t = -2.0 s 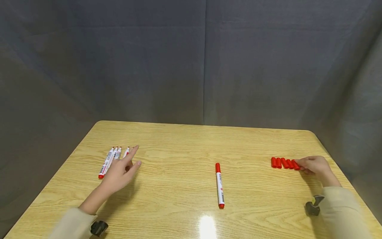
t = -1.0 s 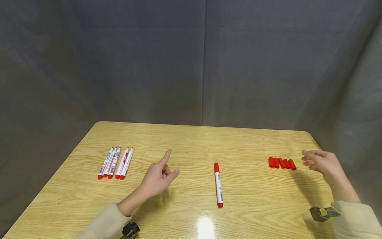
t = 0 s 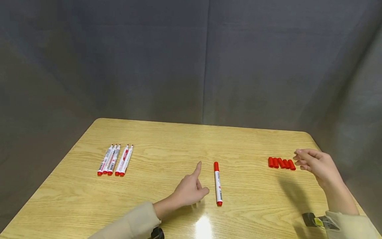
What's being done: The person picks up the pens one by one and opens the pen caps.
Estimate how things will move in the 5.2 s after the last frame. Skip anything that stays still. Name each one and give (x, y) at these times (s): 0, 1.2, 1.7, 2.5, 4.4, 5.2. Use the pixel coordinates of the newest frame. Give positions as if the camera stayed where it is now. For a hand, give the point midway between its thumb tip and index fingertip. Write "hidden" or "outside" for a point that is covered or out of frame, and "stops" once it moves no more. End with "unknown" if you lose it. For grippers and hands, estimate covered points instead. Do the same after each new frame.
white marker with red end: (218, 186) (218, 185) (218, 185) (230, 180) (212, 174) (181, 165)
red marker cap: (216, 167) (217, 166) (219, 167) (237, 158) hidden (274, 150)
left hand: (203, 171) (217, 178) (218, 179) (229, 176) (214, 172) (184, 164)
right hand: (290, 151) (275, 150) (267, 152) (238, 153) unknown

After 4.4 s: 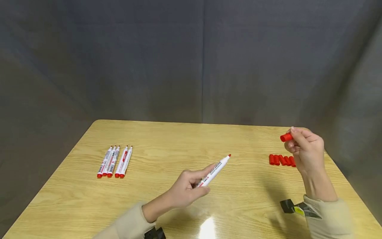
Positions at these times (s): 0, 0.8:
white marker with red end: (212, 174) (181, 166)
left hand: (214, 172) (184, 164)

